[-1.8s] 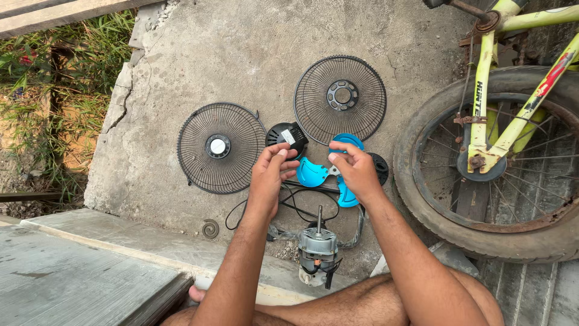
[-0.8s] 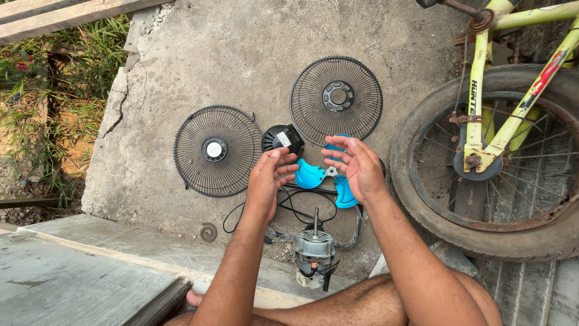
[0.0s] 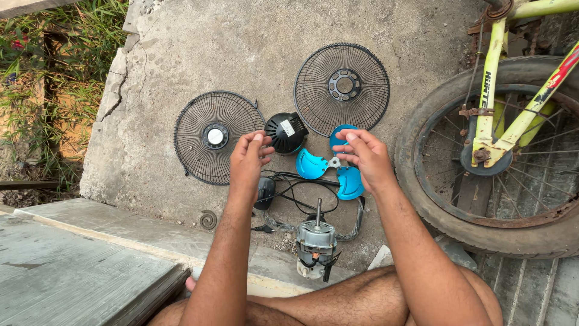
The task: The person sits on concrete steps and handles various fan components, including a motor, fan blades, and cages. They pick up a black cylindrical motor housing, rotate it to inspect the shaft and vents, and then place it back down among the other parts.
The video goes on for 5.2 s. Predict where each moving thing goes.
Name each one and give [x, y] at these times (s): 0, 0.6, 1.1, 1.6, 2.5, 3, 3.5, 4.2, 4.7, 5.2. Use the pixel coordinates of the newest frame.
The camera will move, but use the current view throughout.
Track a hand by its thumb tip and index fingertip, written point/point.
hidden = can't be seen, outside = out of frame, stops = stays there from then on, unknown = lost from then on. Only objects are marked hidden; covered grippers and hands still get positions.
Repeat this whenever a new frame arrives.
black cylindrical motor housing: [286, 132] [286, 132] [277, 133] [268, 143] [148, 203] [149, 198] [164, 201] stops
blue three-blade fan propeller: [335, 162] [335, 162] [335, 162] [335, 162] [335, 162] [335, 162] [332, 161] [365, 107] [359, 109] [390, 102]
fan motor with metal stand: [317, 242] [317, 242] [317, 242] [317, 242] [317, 242] [317, 242] [317, 242] [317, 242] [298, 231] [300, 235]
left hand: [257, 137]/[264, 133] [253, 166]/[238, 158] [264, 158]/[256, 151] [240, 137]/[280, 142] [174, 204]/[141, 187] [166, 204]/[155, 184] [195, 184]/[160, 154] [338, 265]/[282, 242] [301, 268]/[291, 246] [323, 245]/[313, 229]
right hand: [351, 135]/[342, 132] [294, 158]/[291, 120] [286, 155]/[270, 114] [283, 184]/[274, 132] [348, 169]/[350, 155] [348, 170]/[352, 155] [356, 177]/[358, 173] [391, 137]/[391, 135] [386, 132]/[386, 130] [412, 129]/[410, 126]

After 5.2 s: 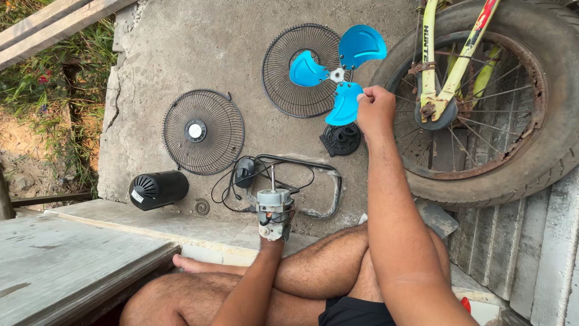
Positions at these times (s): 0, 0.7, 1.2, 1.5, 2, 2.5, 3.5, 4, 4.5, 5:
blue three-blade fan propeller: [337, 75] [345, 70] [350, 89] [342, 99] stops
fan motor with metal stand: [274, 210] [278, 175] [274, 177] [220, 138] [179, 146] [177, 135] [153, 141] [208, 126] [254, 125] [260, 139]
black power cord with plug: [258, 178] [258, 178] [258, 178] [258, 178] [285, 152] [472, 35] [510, 69] [528, 138] [497, 175] [493, 181]
left hand: [294, 218]/[287, 205] [266, 182]/[272, 171] [258, 177]/[269, 159] [217, 182]/[219, 164] [206, 189]/[201, 159] [226, 183]/[224, 150] [221, 187]/[214, 161] [246, 169]/[236, 146] [268, 157]/[262, 135] [269, 162]/[263, 138]
right hand: [360, 97]/[359, 95] [367, 93]/[366, 91] [372, 103]/[370, 100] [345, 111]/[351, 101] [292, 138]/[283, 133] outside outside outside [514, 105]/[516, 88] [521, 120]/[523, 104]

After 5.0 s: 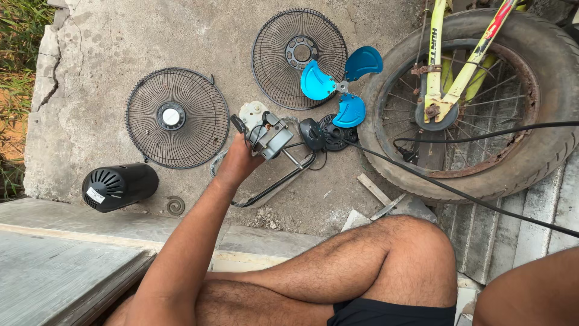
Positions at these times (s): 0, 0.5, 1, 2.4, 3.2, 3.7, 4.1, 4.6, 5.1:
fan motor with metal stand: [267, 134] [257, 147] [259, 152] stops
black power cord with plug: [489, 181] [476, 200] [496, 218] [446, 170] [431, 173] [356, 189] [346, 190] [325, 207] [325, 207]
left hand: [267, 158]/[260, 131] [262, 164]/[256, 142] [248, 188]/[233, 162] [409, 220]/[385, 219] [373, 226]/[369, 213] [339, 196]/[327, 190] [317, 200]/[314, 197] [285, 223]/[275, 208] [117, 155]/[54, 154]
right hand: [541, 131]/[543, 117] [539, 129]/[540, 119] [554, 135]/[557, 126] [474, 137]/[463, 152] [433, 158]/[425, 171] [363, 166]/[364, 156] [352, 147]/[369, 135] [342, 130]/[350, 134] [338, 129]/[344, 123]

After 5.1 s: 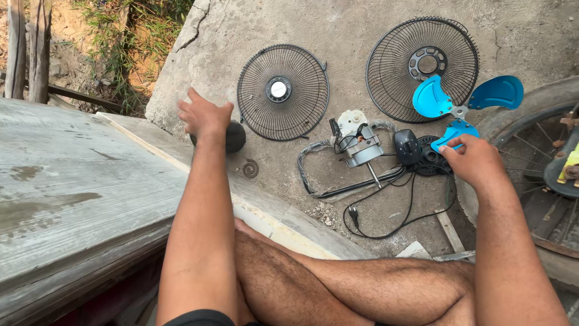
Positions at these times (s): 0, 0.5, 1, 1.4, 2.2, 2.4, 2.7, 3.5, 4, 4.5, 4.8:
black cylindrical motor housing: [224, 138] [216, 128] [278, 83] [319, 103] [356, 132] [346, 123] [339, 114] [351, 129] [347, 126] [346, 120] [349, 126]
blue three-blade fan propeller: [459, 112] [461, 110] [467, 114] [462, 112] [471, 112] [478, 111] [483, 119] stops
fan motor with metal stand: [359, 141] [359, 141] [359, 141] [359, 141] [359, 141] [359, 141] [359, 141] [361, 163] [360, 156] [355, 151] [357, 159]
left hand: [231, 109]/[188, 92] [230, 130]/[190, 105] [246, 81]/[246, 55] [293, 87]/[305, 87] [333, 114]/[340, 97] [321, 106]/[331, 102] [312, 99]/[323, 89] [320, 110]/[332, 107] [321, 113]/[328, 114] [320, 109]/[324, 105] [324, 115]/[327, 111]
right hand: [441, 151]/[451, 147] [442, 151]/[450, 145] [446, 151]/[457, 142] [445, 150]/[453, 140] [443, 146]/[453, 137] [436, 145]/[444, 135] [384, 124]/[368, 126] [377, 128]/[359, 135] [378, 127]/[360, 134] [373, 125]/[356, 129] [377, 128]/[361, 137]

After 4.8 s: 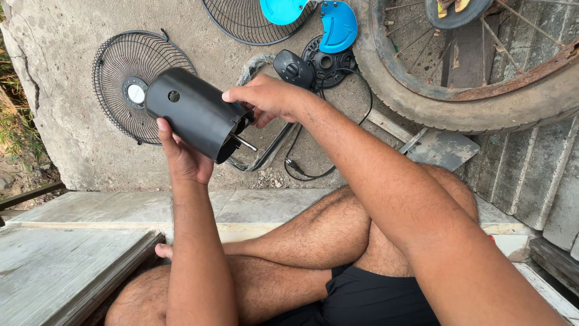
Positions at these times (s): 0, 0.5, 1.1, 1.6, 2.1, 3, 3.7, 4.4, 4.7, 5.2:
black cylindrical motor housing: [198, 114] [196, 112] [176, 104] [184, 106] [201, 114] [213, 114] [212, 118] [214, 118] [216, 115] [208, 116]
blue three-blade fan propeller: [317, 8] [317, 8] [317, 8] [317, 8] [317, 8] [303, 3] [299, 8] outside outside outside
fan motor with metal stand: [233, 139] [236, 138] [221, 127] [226, 129] [244, 144] [220, 154] stops
left hand: [158, 124]/[186, 103] [158, 124]/[196, 109] [133, 119]/[167, 95] [138, 119]/[176, 97] [163, 127]/[195, 109] [179, 127]/[204, 116] [177, 131]/[204, 120] [176, 131]/[206, 119] [174, 129]/[206, 121] [164, 126]/[200, 121]
right hand: [226, 96]/[232, 109] [227, 96]/[234, 109] [206, 89]/[216, 103] [215, 89]/[219, 100] [235, 95]/[237, 106] [325, 70]/[326, 52] [346, 15]/[348, 7] outside outside [326, 34]/[327, 25]

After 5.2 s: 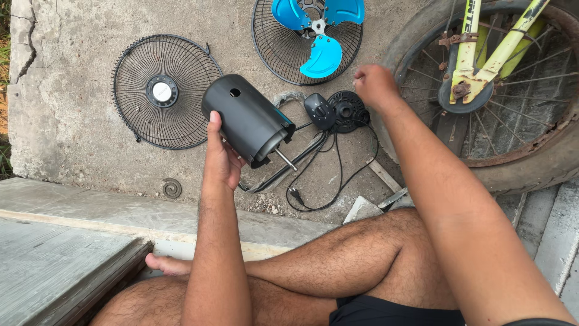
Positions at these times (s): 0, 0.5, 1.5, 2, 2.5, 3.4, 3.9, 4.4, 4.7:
black cylindrical motor housing: [247, 120] [249, 120] [258, 114] [262, 113] [267, 117] [264, 116] [263, 118] stops
black round motor cover plate: [346, 111] [342, 108] [365, 102] [312, 170] [296, 147] [294, 151] [288, 158] [289, 151] [287, 153]
left hand: [212, 117]/[228, 122] [212, 117]/[230, 121] [225, 113]/[239, 116] [231, 112]/[241, 113] [235, 114]/[243, 113] [235, 111]/[232, 102] [235, 111]/[231, 102] [236, 111]/[224, 102] [251, 113]/[224, 101]
right hand: [355, 83]/[357, 77] [345, 120]/[349, 102] [372, 115]/[373, 92] [320, 173]/[325, 164] [297, 158]/[307, 148] [265, 172]/[320, 126] [264, 175]/[311, 128] [263, 169]/[310, 122] [261, 170]/[309, 122]

